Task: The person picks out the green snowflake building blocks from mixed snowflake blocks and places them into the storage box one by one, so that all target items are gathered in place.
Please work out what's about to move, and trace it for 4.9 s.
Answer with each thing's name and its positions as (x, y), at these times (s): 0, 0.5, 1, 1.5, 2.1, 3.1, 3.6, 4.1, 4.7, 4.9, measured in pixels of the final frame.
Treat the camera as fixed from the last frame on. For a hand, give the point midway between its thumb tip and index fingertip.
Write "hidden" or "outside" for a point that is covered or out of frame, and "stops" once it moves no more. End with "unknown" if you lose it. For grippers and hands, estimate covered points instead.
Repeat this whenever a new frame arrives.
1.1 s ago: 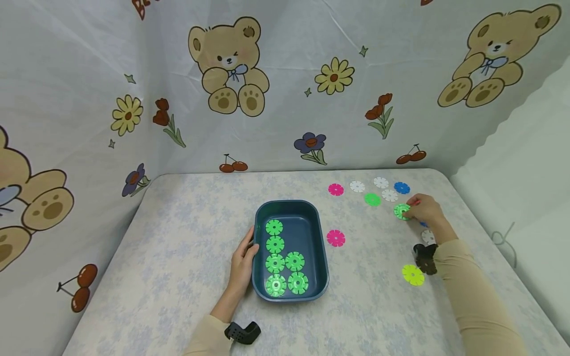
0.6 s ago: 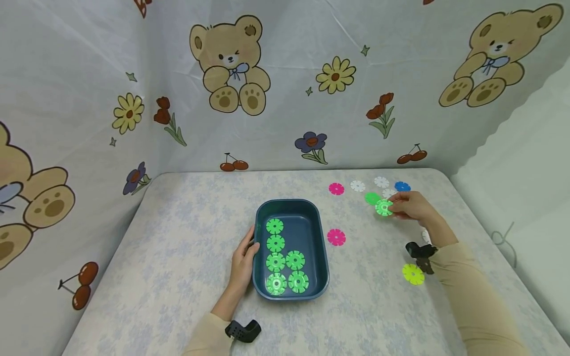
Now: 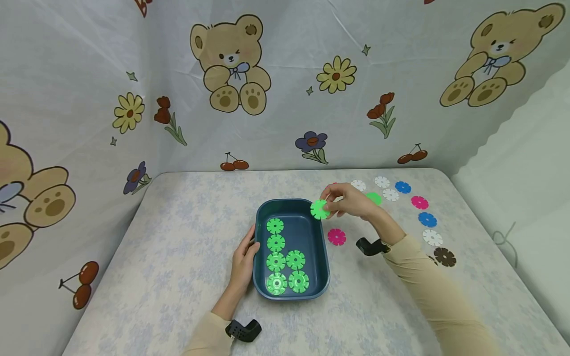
green snowflake block: (320, 210) (295, 232) (292, 240) stops
green snowflake block: (374, 198) (374, 198) (374, 198) (374, 198) (374, 198) (374, 198) (374, 198) (374, 197) (355, 193) (338, 191)
right hand: (327, 206) (299, 228) (297, 235) (296, 235) (298, 232) (360, 183) (381, 198) (384, 199) (364, 191) (346, 188)

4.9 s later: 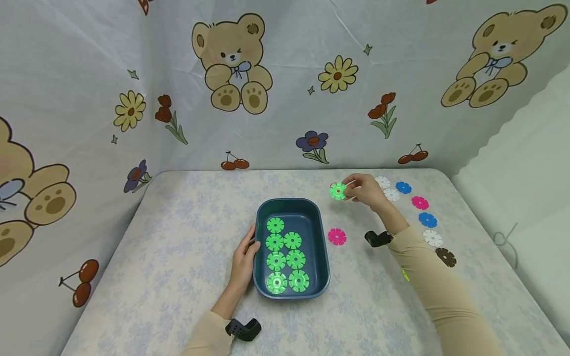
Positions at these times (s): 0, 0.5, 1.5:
green snowflake block: (338, 191) (299, 206) (292, 222)
right hand: (347, 188) (306, 202) (297, 213)

